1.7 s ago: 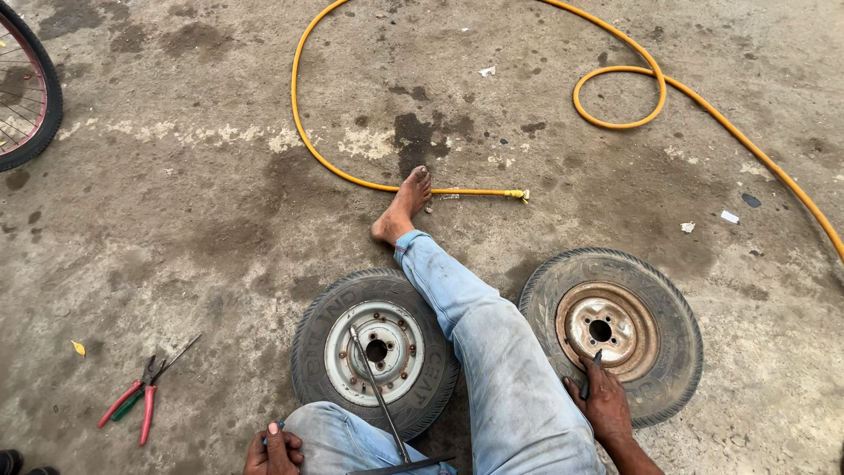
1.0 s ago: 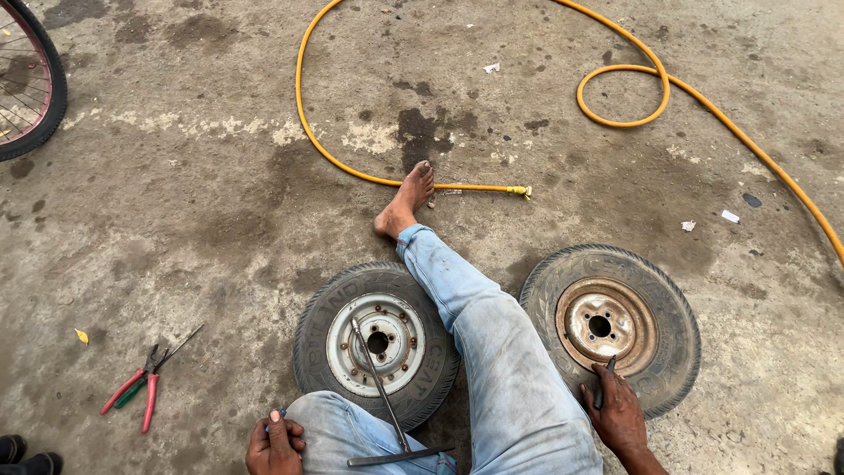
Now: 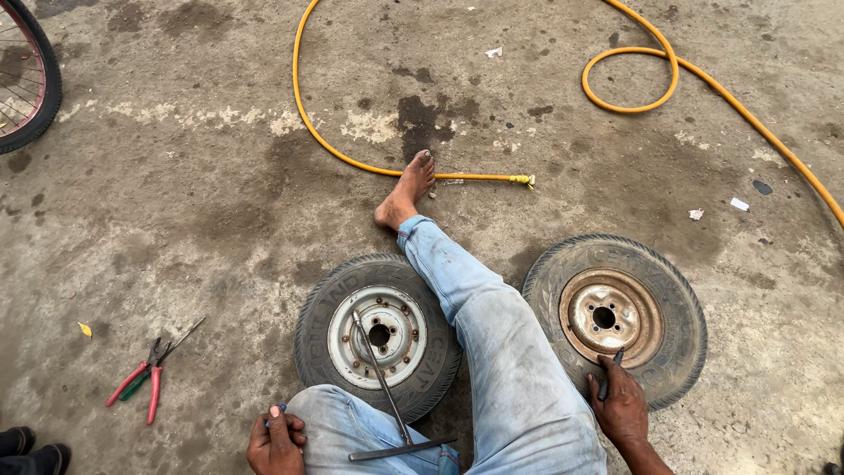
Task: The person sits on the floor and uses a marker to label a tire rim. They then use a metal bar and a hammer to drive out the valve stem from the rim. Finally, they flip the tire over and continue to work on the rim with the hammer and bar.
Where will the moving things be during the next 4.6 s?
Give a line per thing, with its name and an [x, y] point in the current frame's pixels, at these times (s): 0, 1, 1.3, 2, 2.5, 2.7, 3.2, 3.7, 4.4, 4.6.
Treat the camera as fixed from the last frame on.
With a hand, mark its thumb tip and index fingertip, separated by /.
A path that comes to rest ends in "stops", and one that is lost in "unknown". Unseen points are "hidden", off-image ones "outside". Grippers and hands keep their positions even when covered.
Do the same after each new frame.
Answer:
black marker pen: [611, 373] [669, 362] [653, 361] [640, 375] [647, 372] [646, 380] [641, 378] [662, 377] [652, 378] [655, 380]
blue marker cap: [280, 410] [259, 421] [271, 410] [268, 422] [257, 425] [257, 430] [255, 430] [253, 436] [246, 432] [252, 426]
left hand: [271, 412]/[287, 421] [250, 426]/[267, 444] [257, 403]/[269, 427] [255, 409]/[269, 435] [250, 420]/[262, 446] [247, 420]/[256, 445] [249, 423]/[258, 453] [239, 430]/[249, 458] [238, 423]/[247, 453] [244, 419]/[251, 448]
right hand: [590, 378]/[603, 358] [657, 348]/[657, 345] [642, 353]/[647, 345] [625, 368]/[631, 365] [631, 368]/[635, 363] [630, 371]/[633, 366] [628, 373]/[632, 368] [641, 376]/[643, 368] [632, 377]/[634, 371] [632, 380]/[634, 374]

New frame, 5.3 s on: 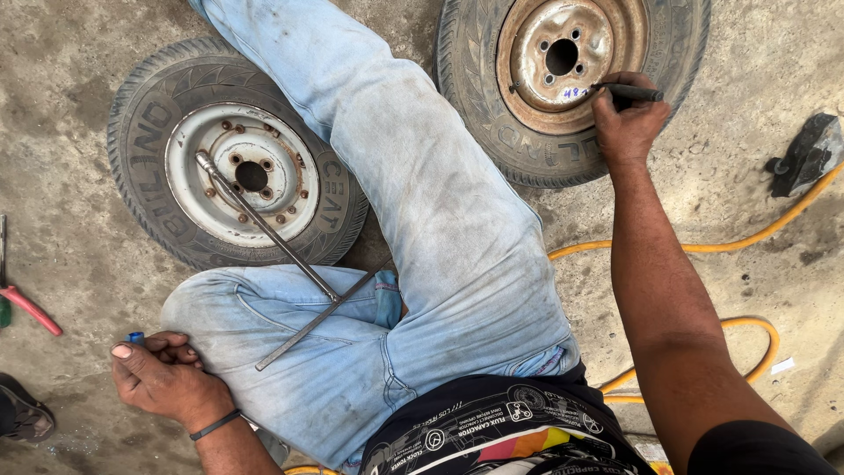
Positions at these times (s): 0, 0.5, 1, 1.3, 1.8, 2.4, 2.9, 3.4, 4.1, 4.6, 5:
black marker pen: [628, 91] [632, 89] [652, 77] [657, 52] [439, 203] [365, 233] [244, 301] [267, 413] [288, 389] stops
blue marker cap: [135, 338] [138, 334] [139, 337] [142, 319] [326, 252] [316, 276] [238, 349] [270, 385] [295, 412] stops
metal T-handle socket wrench: [297, 259] [297, 259] [297, 259] [297, 259] [297, 259] [297, 259] [297, 259] [291, 227] [234, 212] [229, 122] [134, 205]
left hand: [107, 349]/[157, 349] [113, 347]/[155, 344] [109, 344]/[146, 339] [133, 333]/[155, 330] [289, 313]/[274, 288] [271, 333]/[259, 311] [190, 450]/[178, 433] [247, 433]/[234, 440] [155, 269]/[156, 271] [153, 283]/[155, 287] [146, 281]/[142, 277]
right hand: [602, 94]/[607, 83] [602, 97]/[610, 86] [624, 83]/[627, 72] [626, 62]/[628, 52] [352, 277]/[346, 246] [276, 333]/[266, 315] [260, 342]/[264, 321] [338, 288]/[320, 268] [210, 243]/[208, 235] [185, 139]/[195, 142] [102, 225]/[93, 220]

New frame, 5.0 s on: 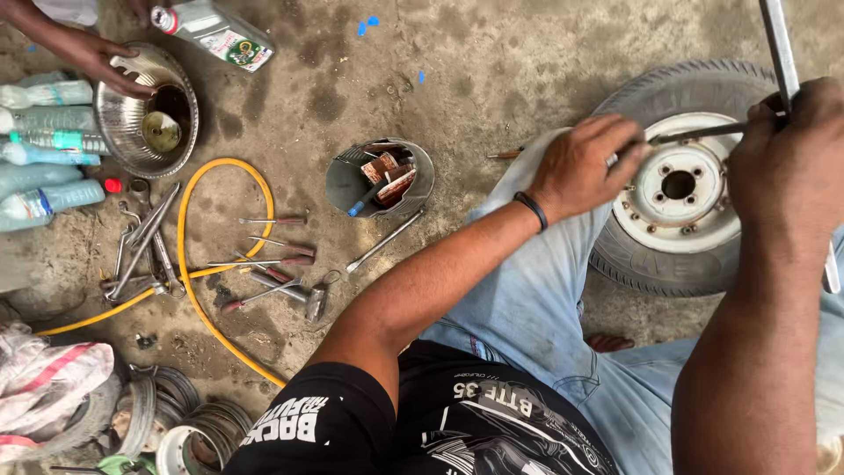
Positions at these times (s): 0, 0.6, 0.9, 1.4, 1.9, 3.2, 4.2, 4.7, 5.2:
metal T-handle socket wrench: [732, 129] [795, 99] [761, 110] [822, 124] [776, 134] [783, 118] [799, 116] [779, 118] [841, 154]
left hand: [659, 138]/[654, 128] [821, 30]/[797, 26] [740, 96]/[725, 99] outside [831, 122]/[773, 95] [763, 256]/[769, 156] [768, 158]/[758, 126] outside/[810, 52] outside/[841, 113]
right hand: [763, 129]/[781, 130] [770, 156]/[794, 134] [764, 159]/[797, 124] [800, 118]/[817, 70] outside [815, 88]/outside [841, 57]/outside outside outside

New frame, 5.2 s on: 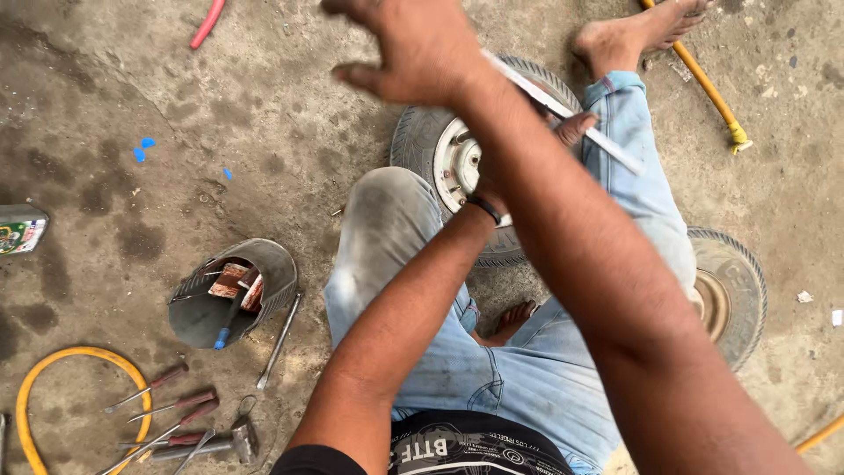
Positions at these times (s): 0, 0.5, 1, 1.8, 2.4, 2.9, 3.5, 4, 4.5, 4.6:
metal T-handle socket wrench: [547, 112] [522, 100] [530, 134] [528, 113] [517, 141] [533, 168] [535, 151] [527, 160] [504, 130] [504, 144]
left hand: [543, 101]/[520, 93] [558, 96]/[540, 107] [536, 136]/[526, 141] [544, 132]/[522, 134] [533, 153]/[535, 140] [532, 143]/[524, 147] [549, 161]/[533, 172] [542, 176]/[529, 175] [525, 137]/[519, 152] [536, 153]/[530, 156]
right hand: [333, 77]/[327, 7] [636, 49]/[639, 89] [487, 261]/[502, 241] [530, 267]/[538, 239] [433, 318]/[453, 289] [491, 160]/[524, 104] [552, 124]/[571, 93] [571, 200]/[594, 211] [519, 230]/[545, 220] [575, 136]/[607, 140]

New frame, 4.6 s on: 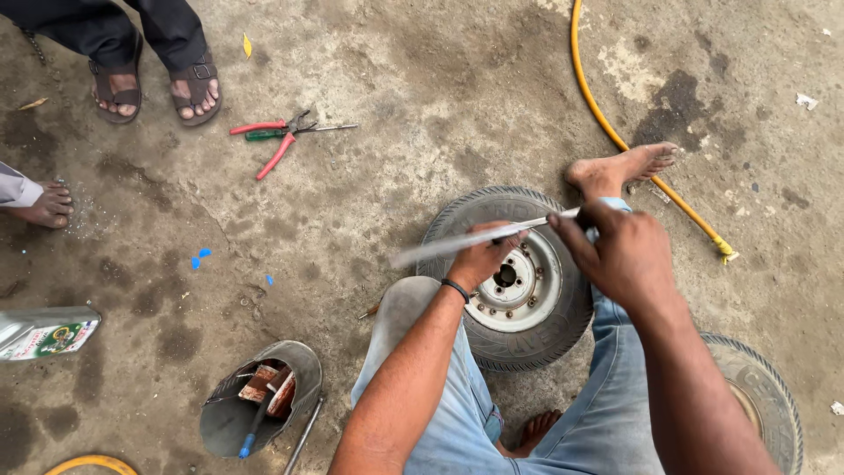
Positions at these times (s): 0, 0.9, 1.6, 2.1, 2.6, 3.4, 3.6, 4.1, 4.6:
metal T-handle socket wrench: [501, 234] [521, 250] [504, 223] [529, 248] [546, 278] [510, 269] [499, 283] [541, 271] [523, 247]
left hand: [529, 246]/[525, 248] [536, 251]/[523, 250] [531, 234]/[524, 236] [541, 261]/[529, 264] [467, 226]/[464, 220] [455, 263]/[480, 258] [464, 286]/[478, 279] [551, 224]/[528, 203] [521, 286]/[490, 279]
right hand: [552, 222]/[578, 228] [551, 283]/[581, 298] [554, 242]/[526, 241] [556, 273]/[582, 278] [553, 289]/[554, 272] [518, 274]/[520, 265] [511, 289]/[522, 277] [531, 295]/[557, 288] [574, 203]/[588, 174]

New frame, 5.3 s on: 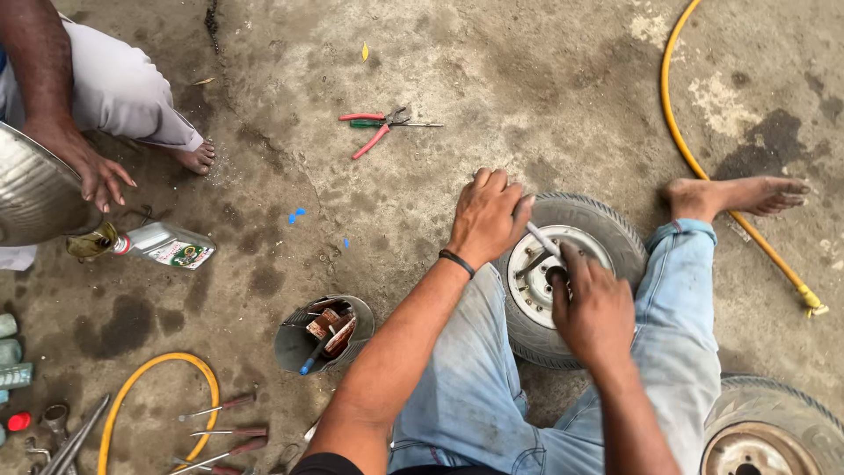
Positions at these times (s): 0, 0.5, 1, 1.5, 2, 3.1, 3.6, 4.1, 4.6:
left hand: [531, 216]/[513, 208] [537, 288]/[506, 263] [565, 245]/[551, 202] [549, 325]/[525, 244] [564, 262]/[543, 241] [525, 272]/[525, 239] [589, 232]/[588, 199] [526, 267]/[511, 251] [575, 189]/[559, 186]
right hand: [545, 283]/[553, 248] [580, 209]/[657, 199] [539, 291]/[567, 251] [556, 213]/[618, 178] [642, 386]/[616, 243] [634, 197]/[661, 191] [557, 256]/[557, 233] [541, 176]/[583, 136] [556, 222]/[561, 215]

